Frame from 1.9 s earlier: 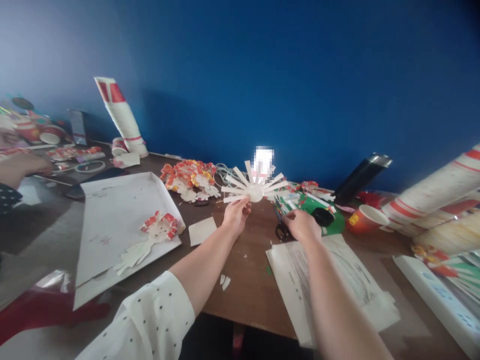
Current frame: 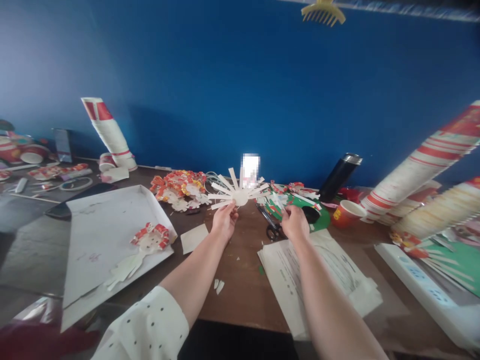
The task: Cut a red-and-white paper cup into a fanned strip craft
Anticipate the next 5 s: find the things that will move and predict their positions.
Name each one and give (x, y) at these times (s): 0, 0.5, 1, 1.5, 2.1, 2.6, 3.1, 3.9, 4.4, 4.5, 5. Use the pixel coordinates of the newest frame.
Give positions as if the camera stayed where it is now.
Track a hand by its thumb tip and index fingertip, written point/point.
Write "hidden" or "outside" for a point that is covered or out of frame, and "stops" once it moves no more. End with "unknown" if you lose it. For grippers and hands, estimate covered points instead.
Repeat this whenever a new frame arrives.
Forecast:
white fanned paper cup cutout: (241, 196) (241, 196) (245, 198) (244, 198) (243, 198) (243, 198) (245, 198) (246, 198) (253, 203) (252, 205) (249, 207)
white marker: (282, 206) (292, 196) (282, 195) (292, 197) (274, 210) (275, 214) stops
black and silver pen: hidden hidden hidden hidden hidden hidden hidden (266, 216) (258, 217) (256, 219) hidden
left hand: (235, 201)/(232, 205) (237, 200)/(234, 205) (240, 203)/(237, 204) (240, 203)/(236, 205) (239, 204)/(236, 205) (238, 202)/(235, 205) (239, 203)/(236, 205) (240, 201)/(236, 205) (252, 205)/(248, 210) stops
right hand: (284, 210)/(283, 209) (292, 204)/(292, 202) (282, 202)/(287, 198) (291, 204)/(295, 196) (280, 213)/(281, 206) (278, 217)/(279, 215) (275, 211)/(279, 210) (262, 209)/(260, 205) (255, 204)/(256, 203) (253, 205)/(254, 206) (251, 205)/(252, 205)

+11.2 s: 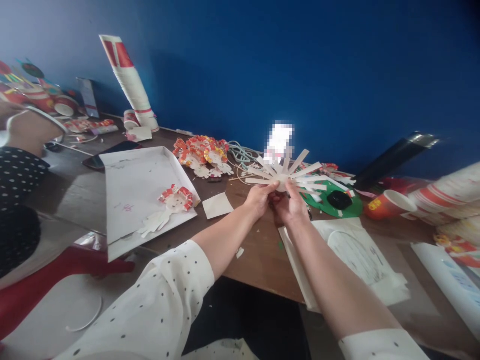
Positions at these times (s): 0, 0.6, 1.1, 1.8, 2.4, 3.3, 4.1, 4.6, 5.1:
white fanned paper cup cutout: (281, 181) (275, 174) (269, 175) (272, 175) (273, 176) (277, 178) stops
black and silver pen: hidden (304, 186) (319, 181) (294, 197) (293, 198) (291, 206) (289, 206) stops
left hand: (282, 180)/(277, 187) (268, 177)/(264, 181) (269, 177)/(266, 179) (272, 178)/(268, 179) (273, 179)/(269, 181) (275, 182)/(270, 183) stops
right hand: (287, 178)/(283, 181) (297, 178)/(307, 173) (310, 187)/(318, 169) (283, 191)/(281, 178) (281, 189)/(278, 180) (277, 191)/(277, 185) stops

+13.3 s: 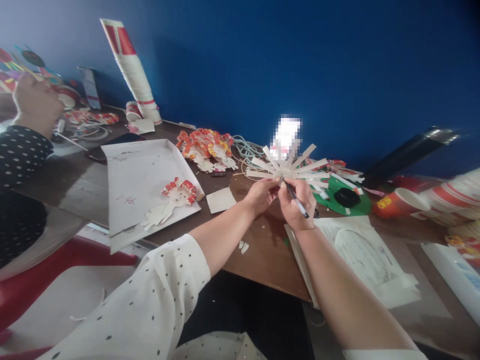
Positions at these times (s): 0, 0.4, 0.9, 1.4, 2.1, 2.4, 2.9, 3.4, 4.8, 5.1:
black and silver pen: (297, 200) (297, 200) (297, 200) (295, 200) (293, 198) (299, 200) (308, 198) (304, 198) stops

